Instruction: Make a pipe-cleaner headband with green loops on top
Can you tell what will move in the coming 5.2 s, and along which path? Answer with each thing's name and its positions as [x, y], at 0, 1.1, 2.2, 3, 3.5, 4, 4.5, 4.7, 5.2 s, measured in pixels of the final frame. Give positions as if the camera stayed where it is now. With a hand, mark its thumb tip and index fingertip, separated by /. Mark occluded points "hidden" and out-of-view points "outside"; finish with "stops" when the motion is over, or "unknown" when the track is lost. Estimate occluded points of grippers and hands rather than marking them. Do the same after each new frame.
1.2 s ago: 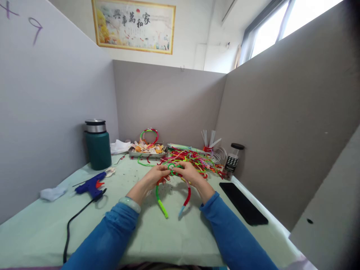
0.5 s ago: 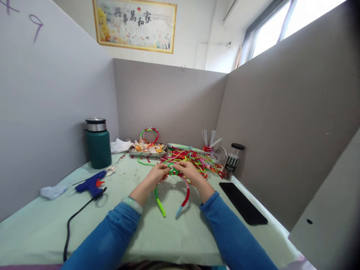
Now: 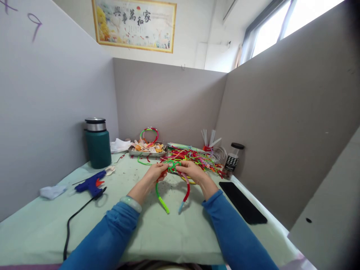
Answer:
left hand: [171, 164]/[168, 169] [172, 167]/[168, 167] [175, 168]/[169, 168] [175, 166]/[168, 169] [175, 168]/[169, 170] [175, 171]/[171, 172] stops

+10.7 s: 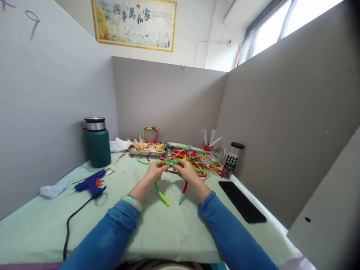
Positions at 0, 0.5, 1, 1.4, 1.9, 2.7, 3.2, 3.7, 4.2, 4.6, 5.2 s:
multicolored pipe-cleaner headband with green loops: [171, 163] [171, 163] [172, 160] [173, 157] [172, 158] [171, 157] [168, 160] [167, 154] [165, 154] [167, 153] [168, 156]
left hand: [171, 165]/[168, 166] [171, 164]/[166, 169] [169, 165]/[166, 165] [166, 160]/[165, 161] [171, 158]/[169, 159] [170, 158]/[166, 165] [169, 162]/[165, 164] [162, 157]/[161, 158] [168, 157]/[170, 155] [163, 156]/[160, 162] [168, 158]/[167, 159]
right hand: [174, 166]/[174, 166] [173, 167]/[174, 167] [177, 162]/[178, 163] [177, 161]/[178, 163] [173, 161]/[172, 161] [175, 158]/[175, 160] [172, 164]/[175, 166] [176, 158]/[171, 164] [163, 169]/[164, 167] [179, 156]/[177, 151] [174, 159]/[174, 160]

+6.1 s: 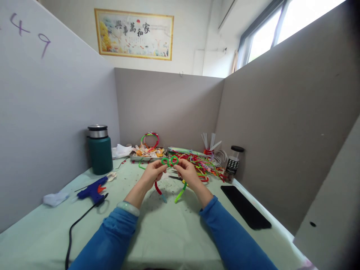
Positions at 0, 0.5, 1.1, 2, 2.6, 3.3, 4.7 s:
left hand: [169, 166]/[167, 165] [171, 166]/[170, 167] [169, 166]/[167, 172] [171, 166]/[166, 172] [172, 170]/[171, 169] [173, 169]/[171, 176] [172, 166]/[165, 171]

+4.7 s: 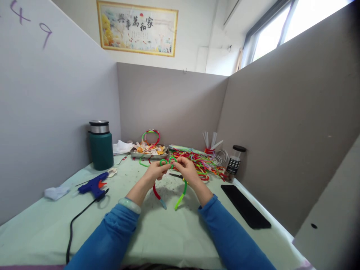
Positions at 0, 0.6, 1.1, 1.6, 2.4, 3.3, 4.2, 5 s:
right hand: [174, 163]/[175, 165] [173, 166]/[176, 169] [172, 169]/[173, 171] [171, 172]/[171, 170] [173, 169]/[175, 168] stops

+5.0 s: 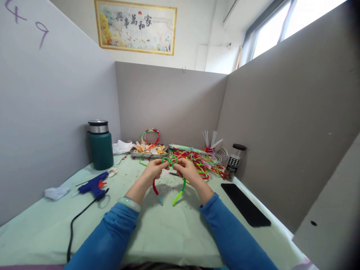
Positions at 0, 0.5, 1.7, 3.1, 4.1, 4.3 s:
multicolored pipe-cleaner headband with green loops: [169, 163] [170, 164] [170, 164] [167, 159] [168, 153] [169, 151]
left hand: [170, 163]/[167, 164] [171, 165]/[168, 167] [169, 162]/[167, 167] [166, 161]/[163, 161] [158, 156]/[158, 161] [160, 159]/[160, 162]

